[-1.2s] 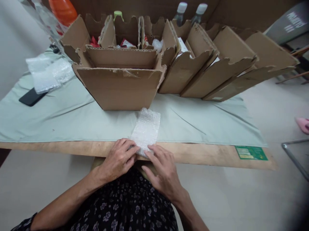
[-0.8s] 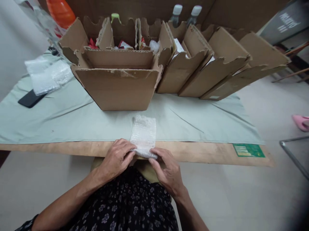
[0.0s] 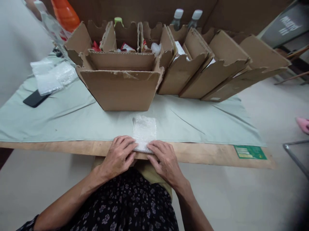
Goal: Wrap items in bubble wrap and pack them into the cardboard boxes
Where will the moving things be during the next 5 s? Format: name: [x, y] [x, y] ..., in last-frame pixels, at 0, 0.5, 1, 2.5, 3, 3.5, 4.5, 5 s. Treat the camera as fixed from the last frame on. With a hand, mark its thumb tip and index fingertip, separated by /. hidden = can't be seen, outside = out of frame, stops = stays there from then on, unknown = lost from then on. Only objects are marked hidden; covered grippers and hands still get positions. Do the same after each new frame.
bubble wrap sheet: [144, 135] [143, 134] [142, 137] [168, 62] [121, 87] [130, 128] [141, 139] [140, 136]
left hand: [133, 150]/[139, 146] [134, 140]/[137, 135] [133, 136]/[135, 131] [104, 99]/[108, 95] [105, 116]/[99, 98] [101, 122]/[119, 119] [105, 128]/[118, 130] [115, 142]/[117, 136]
right hand: [149, 153]/[145, 147] [151, 148]/[147, 141] [149, 144]/[146, 137] [173, 58]/[177, 51] [133, 93]/[135, 91] [148, 126]/[152, 134] [162, 143]/[161, 137] [162, 135]/[163, 134]

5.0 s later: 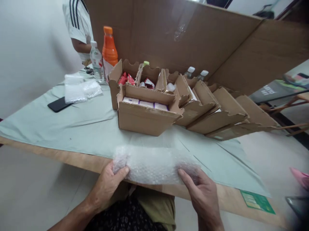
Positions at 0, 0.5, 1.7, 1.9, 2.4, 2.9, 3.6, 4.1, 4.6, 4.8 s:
bubble wrap sheet: [154, 165] [153, 95] [152, 104] [149, 105] [175, 139] [146, 128] [209, 137] [198, 134] [132, 128] [134, 129]
cardboard box with tissue packs: [148, 114] [148, 114] [148, 114] [148, 114] [177, 144] [148, 134] [210, 143] [201, 140] [133, 134] [135, 134]
left hand: [130, 166]/[130, 159] [127, 90]/[125, 93] [132, 88]/[127, 93] [119, 106]/[114, 98] [148, 155]/[136, 131] [125, 147]/[110, 124] [165, 154]/[153, 116] [156, 146]/[141, 112] [111, 158]/[88, 131] [116, 157]/[99, 126]
right hand: [179, 169]/[178, 168] [180, 103]/[181, 109] [189, 103]/[184, 105] [184, 120]/[184, 113] [189, 158]/[187, 151] [165, 146]/[165, 137] [211, 168]/[219, 155] [208, 157]/[209, 143] [164, 135]/[159, 123] [164, 135]/[156, 128]

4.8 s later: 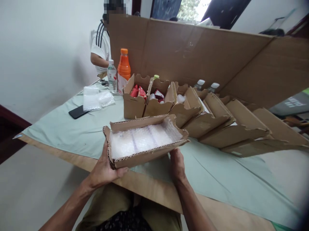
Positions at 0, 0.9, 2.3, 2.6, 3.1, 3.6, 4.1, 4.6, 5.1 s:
bubble wrap sheet: [144, 139] hidden [121, 85] [121, 85] [121, 85] hidden hidden hidden hidden
cardboard box with tissue packs: [145, 144] hidden [124, 93] stops
bubble wrap sheet: hidden hidden hidden hidden hidden hidden [267, 144] [266, 145] [247, 156]
right hand: [175, 146]/[166, 139] [162, 149]/[159, 142] [151, 157]/[149, 152] [153, 155]/[150, 152] [151, 157]/[148, 153] [191, 218]/[182, 207] [281, 133]/[270, 134] [262, 137]/[260, 136] [261, 162]/[254, 160]

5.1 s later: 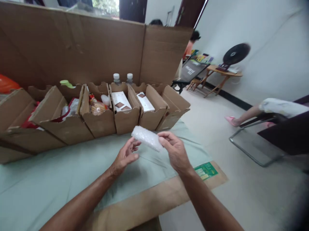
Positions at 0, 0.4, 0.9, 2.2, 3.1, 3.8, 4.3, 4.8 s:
bubble wrap sheet: [147, 138] [114, 157] [115, 151] [126, 164] [124, 169] [114, 180] stops
bubble wrap sheet: hidden hidden hidden hidden [128, 133] [116, 161] [112, 162] [108, 163]
left hand: [137, 154]/[138, 138] [119, 154]/[117, 146] [99, 143]/[115, 143] [117, 155]/[115, 144] [115, 158]/[116, 143] [114, 158]/[115, 145] unknown
right hand: [158, 137]/[157, 136] [121, 169]/[124, 152] [133, 149]/[133, 150] [143, 116]/[143, 120] [153, 127]/[150, 125] [128, 174]/[130, 176] [124, 109]/[123, 111] unknown

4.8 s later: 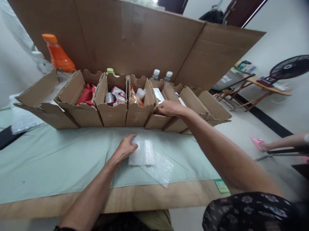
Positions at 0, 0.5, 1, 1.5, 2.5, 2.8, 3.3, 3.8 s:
bubble wrap sheet: [160, 169] [160, 169] [160, 169] [157, 174] [154, 161] stops
bubble wrap sheet: [142, 153] [135, 159] [135, 164] [132, 169] hidden hidden hidden hidden
bubble wrap sheet: hidden [138, 147] [140, 153] [140, 157] [141, 158] [139, 155] hidden hidden
bubble wrap sheet: [141, 94] [141, 94] [141, 94] [141, 94] [159, 98] [171, 101] [149, 158] hidden
left hand: [135, 145]/[137, 135] [137, 134]/[137, 135] [137, 148]/[137, 137] [131, 150]/[134, 140] [131, 157]/[138, 152] [131, 156]/[137, 150] [144, 167]/[147, 157] [146, 168]/[148, 155]

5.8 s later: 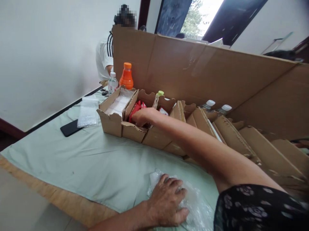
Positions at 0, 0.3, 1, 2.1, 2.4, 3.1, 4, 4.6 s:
bubble wrap sheet: [119, 103] [119, 103] [119, 103] [119, 103] [136, 118] [205, 177] [173, 189] [183, 205]
bubble wrap sheet: [199, 209] [199, 209] [199, 209] [199, 209] [199, 209] [199, 209] [179, 207] [184, 221]
bubble wrap sheet: hidden [141, 118] [185, 199] hidden hidden hidden hidden hidden
left hand: [190, 214]/[185, 194] [187, 214]/[185, 193] [187, 228]/[195, 205] [192, 216]/[187, 183] [187, 207]/[185, 185] [162, 169]/[161, 161] [172, 197]/[164, 174] [175, 215]/[168, 199]

